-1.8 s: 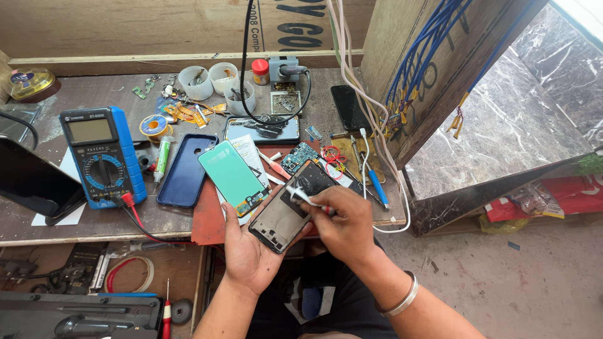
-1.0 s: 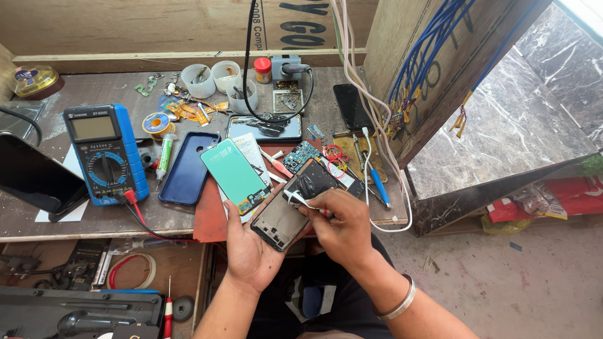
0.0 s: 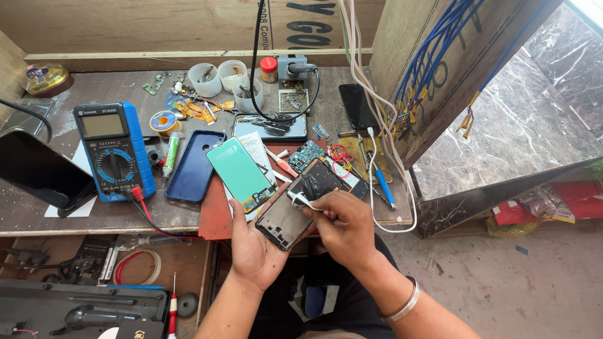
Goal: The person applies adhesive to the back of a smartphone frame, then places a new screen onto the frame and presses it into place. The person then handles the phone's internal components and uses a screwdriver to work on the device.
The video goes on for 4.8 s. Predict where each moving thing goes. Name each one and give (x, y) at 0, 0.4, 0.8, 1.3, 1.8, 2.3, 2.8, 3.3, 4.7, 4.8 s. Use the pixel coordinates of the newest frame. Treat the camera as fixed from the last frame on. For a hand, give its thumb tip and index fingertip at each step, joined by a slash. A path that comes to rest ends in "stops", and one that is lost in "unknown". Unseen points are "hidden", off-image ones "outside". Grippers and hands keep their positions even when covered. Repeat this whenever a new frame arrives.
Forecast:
smartphone frame with battery: (298, 204) (297, 205) (297, 205) (298, 205) (297, 204) (297, 204) (297, 204) (298, 204) (246, 227) (238, 229)
flat black, white and red adhesive tube: (309, 204) (302, 213) (295, 220) (296, 218) (290, 225) (287, 226) (280, 233) (287, 231) (347, 176) (344, 177)
left hand: (230, 199)/(289, 186) (229, 199)/(288, 186) (228, 197)/(289, 185) (230, 199)/(288, 186) (229, 199)/(288, 186) (226, 201)/(287, 185) (225, 201)/(288, 184) (224, 201)/(288, 185) (165, 251)/(241, 218) (161, 255)/(234, 219)
right hand: (309, 211)/(312, 207) (300, 218)/(304, 215) (297, 224)/(301, 220) (296, 223)/(299, 220) (291, 229)/(297, 227) (287, 233)/(293, 229) (283, 239)/(290, 235) (284, 236)/(289, 234) (354, 170)/(354, 159) (349, 175)/(349, 160)

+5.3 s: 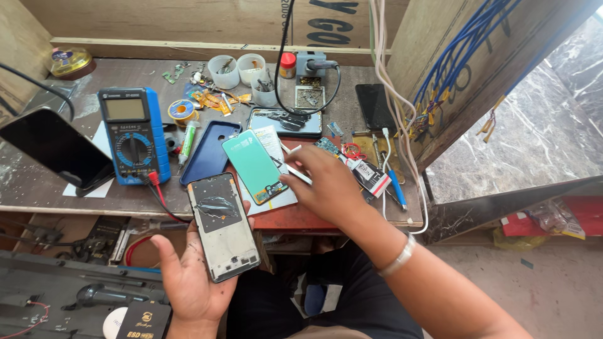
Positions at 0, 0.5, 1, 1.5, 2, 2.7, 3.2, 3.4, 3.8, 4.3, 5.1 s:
smartphone frame with battery: (223, 227) (222, 241) (231, 231) (260, 228) (279, 233) (277, 235) (278, 235) (278, 235) (276, 237) (275, 242) (295, 250)
replacement screen with green back and black front film: (254, 167) (251, 167) (284, 175) (352, 237) (332, 229) (300, 237) (304, 237) (302, 238) (299, 239) (296, 242) (292, 248)
left hand: (151, 236)/(217, 202) (150, 247)/(214, 212) (163, 235)/(225, 198) (223, 219)/(260, 188) (246, 219)/(282, 196) (259, 223)/(286, 202) (254, 226)/(279, 195) (255, 226)/(281, 197) (256, 228)/(284, 200) (260, 231)/(287, 201) (263, 236)/(292, 212)
right hand: (283, 178)/(291, 162) (256, 188)/(273, 134) (309, 172)/(301, 155) (393, 230)/(350, 214) (354, 238)/(359, 205) (322, 255)/(327, 217) (326, 254)/(331, 219) (324, 255)/(329, 220) (321, 256)/(325, 222) (317, 260)/(318, 223) (313, 263)/(314, 229)

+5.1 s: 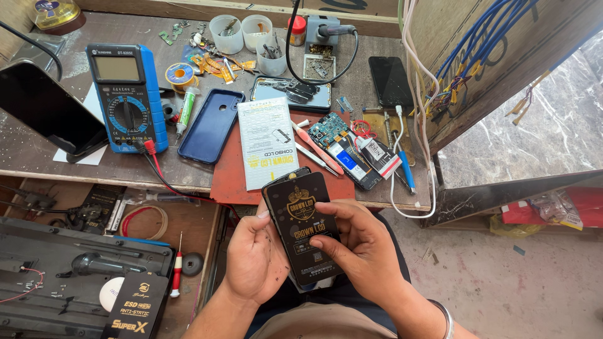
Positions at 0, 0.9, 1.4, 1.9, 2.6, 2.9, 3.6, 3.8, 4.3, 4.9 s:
smartphone frame with battery: (297, 229) (299, 229) (302, 229) (303, 230) (305, 234) (312, 241) (313, 242) (314, 240) (313, 240) (298, 226)
replacement screen with green back and black front film: (304, 229) (304, 229) (304, 229) (303, 230) (305, 234) (312, 241) (313, 242) (314, 240) (313, 240) (298, 226)
left hand: (264, 213)/(295, 189) (266, 214)/(299, 191) (264, 213)/(300, 189) (267, 204)/(304, 189) (270, 207)/(303, 192) (296, 221)/(313, 199) (295, 221)/(311, 202) (305, 227)/(316, 207) (303, 220)/(316, 206) (280, 207)/(284, 183)
right hand: (315, 243)/(319, 208) (312, 244)/(317, 206) (309, 243)/(323, 202) (307, 246)/(322, 204) (321, 232)/(334, 197) (335, 201)/(334, 184) (338, 202)/(339, 193) (342, 198)/(343, 190) (336, 212)/(340, 187) (320, 226)/(325, 208)

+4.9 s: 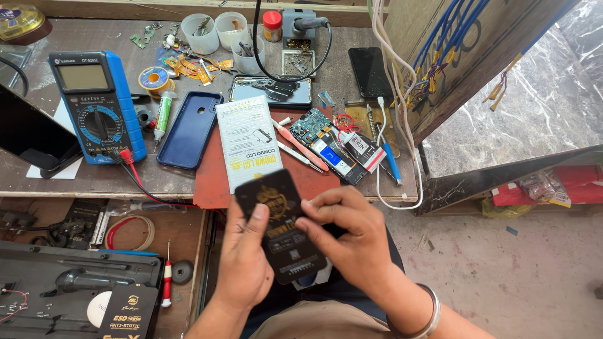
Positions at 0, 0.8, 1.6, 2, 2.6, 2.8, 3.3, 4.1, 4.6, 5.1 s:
smartphone frame with battery: (281, 226) (263, 214) (291, 217) (307, 234) (311, 249) (311, 251) (314, 253) (316, 262) stops
replacement screen with green back and black front film: (281, 226) (263, 214) (291, 219) (307, 236) (311, 249) (311, 251) (314, 253) (316, 262) stops
left hand: (261, 208)/(264, 182) (229, 195)/(242, 177) (249, 233)/(242, 204) (310, 246)/(310, 217) (310, 237)/(319, 227) (308, 237)/(320, 223) (307, 239)/(319, 225) (310, 245)/(323, 232) (315, 247)/(328, 234) (317, 247)/(328, 232)
right hand: (303, 224)/(307, 206) (307, 262)/(319, 220) (329, 231)/(360, 186) (321, 235)/(324, 192) (320, 233)/(316, 214) (320, 231)/(337, 219) (392, 192)/(340, 203) (357, 208)/(311, 212) (345, 226)/(328, 219) (340, 226)/(314, 211)

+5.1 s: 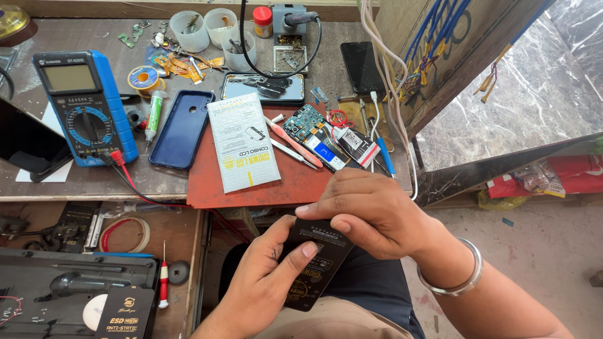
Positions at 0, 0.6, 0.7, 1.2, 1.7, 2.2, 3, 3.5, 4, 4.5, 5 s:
smartphone frame with battery: (313, 262) (304, 253) (304, 251) (296, 242) (274, 226) (268, 213) (299, 213) (301, 226) (260, 213) (243, 183) (238, 145)
replacement screen with green back and black front film: (313, 262) (304, 253) (304, 251) (296, 242) (274, 226) (268, 213) (299, 213) (301, 226) hidden hidden hidden
left hand: (312, 245)/(323, 230) (299, 234)/(309, 214) (299, 234)/(309, 215) (291, 223)/(298, 203) (256, 203)/(263, 188) (238, 193)/(247, 182) (280, 254)/(283, 217) (294, 264)/(286, 220) (242, 243)/(278, 193) (218, 211)/(264, 166) (220, 167)/(256, 129)
right hand: (334, 223)/(308, 210) (362, 227)/(350, 208) (344, 231)/(341, 206) (326, 213)/(333, 192) (309, 252)/(314, 242) (304, 252)/(316, 215) (337, 209)/(346, 168) (343, 187)/(334, 164) (357, 194)/(335, 189) (358, 190)/(352, 219) (299, 174)/(294, 166)

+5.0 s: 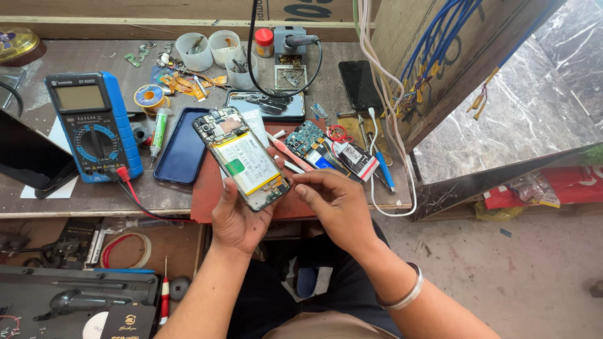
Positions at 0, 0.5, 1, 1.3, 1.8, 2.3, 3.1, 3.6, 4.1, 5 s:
smartphone frame with battery: (241, 158) (249, 156) (252, 158) (253, 156) (255, 154) (255, 155) (258, 154) (256, 154) (262, 150) (237, 160)
left hand: (225, 180)/(259, 142) (248, 179)/(261, 144) (249, 178)/(263, 145) (250, 176)/(262, 144) (252, 171)/(263, 143) (259, 174)/(263, 145) (268, 170)/(261, 152) (273, 174)/(259, 154) (278, 169)/(264, 152) (228, 187)/(246, 144)
right hand: (301, 185)/(296, 177) (304, 185)/(299, 176) (302, 183)/(299, 175) (302, 181)/(299, 175) (303, 180)/(300, 174) (301, 181)/(300, 174) (300, 193)/(299, 177) (303, 190)/(300, 171) (305, 190)/(300, 173) (346, 186)/(349, 187)

